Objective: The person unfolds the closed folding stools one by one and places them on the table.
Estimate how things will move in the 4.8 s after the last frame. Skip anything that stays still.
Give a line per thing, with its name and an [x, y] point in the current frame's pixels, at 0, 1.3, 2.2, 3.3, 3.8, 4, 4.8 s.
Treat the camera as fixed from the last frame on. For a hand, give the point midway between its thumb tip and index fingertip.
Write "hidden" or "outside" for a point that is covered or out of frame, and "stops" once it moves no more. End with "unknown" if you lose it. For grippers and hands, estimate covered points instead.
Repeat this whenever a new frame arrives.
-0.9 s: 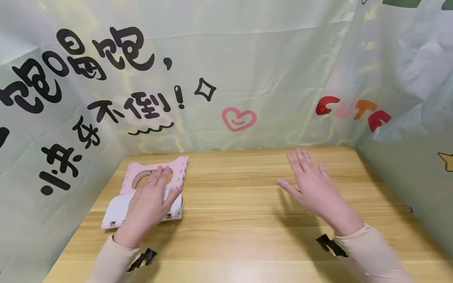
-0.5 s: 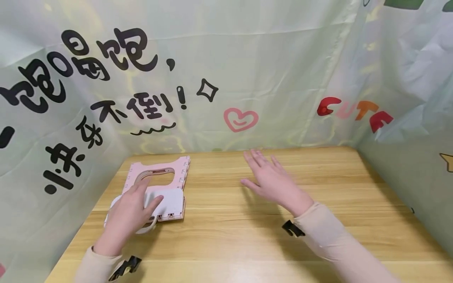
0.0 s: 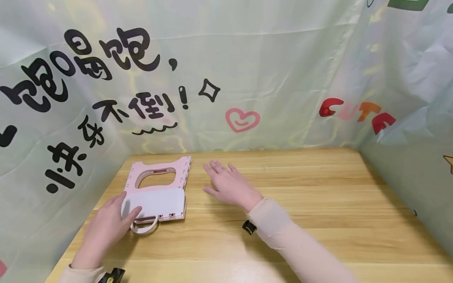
pink and white folding stool: [156, 192] [155, 191] [159, 192] [187, 193] [198, 195] [204, 195] [221, 199]
left hand: [134, 200] [126, 208] [133, 207] [160, 198] [173, 196] [177, 195] [198, 188]
right hand: [206, 176] [182, 191] [187, 194] [212, 201] [225, 205] [229, 206] [246, 213]

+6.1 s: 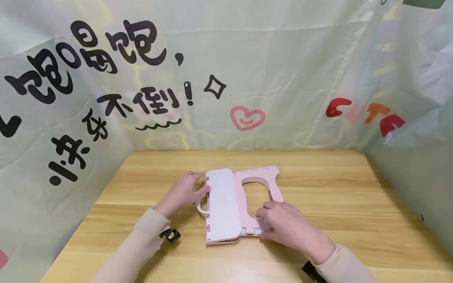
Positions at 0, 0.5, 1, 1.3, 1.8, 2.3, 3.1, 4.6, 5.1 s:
pink and white folding stool: [237, 202] [237, 202] [237, 203] [236, 203] [232, 199] [229, 194] [230, 184] [244, 179] [245, 179]
left hand: [211, 181] [202, 201] [201, 209] [202, 210] [198, 201] [193, 188] [209, 173] [239, 196] [246, 204]
right hand: [264, 231] [265, 234] [266, 235] [264, 236] [256, 231] [249, 230] [246, 221] [248, 211] [248, 210]

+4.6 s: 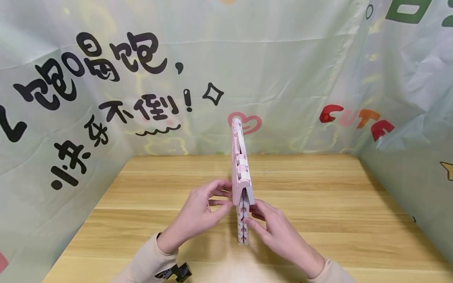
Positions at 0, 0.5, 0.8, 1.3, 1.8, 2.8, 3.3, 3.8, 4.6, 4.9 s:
left hand: [237, 197] [244, 205] [244, 205] [247, 208] [247, 211] [243, 212] [239, 215] [232, 218] [225, 220] [226, 222]
right hand: [245, 212] [246, 211] [245, 214] [244, 219] [244, 221] [249, 225] [254, 227] [259, 227] stops

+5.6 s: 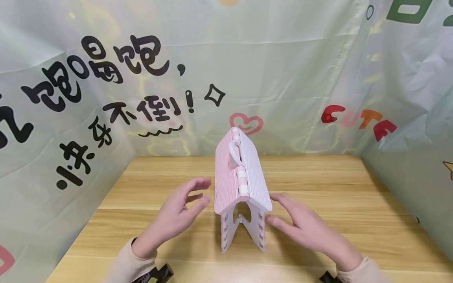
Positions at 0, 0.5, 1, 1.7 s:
left hand: [216, 192] [227, 168] [233, 165] [236, 165]
right hand: [269, 208] [271, 177] [252, 168] [256, 167]

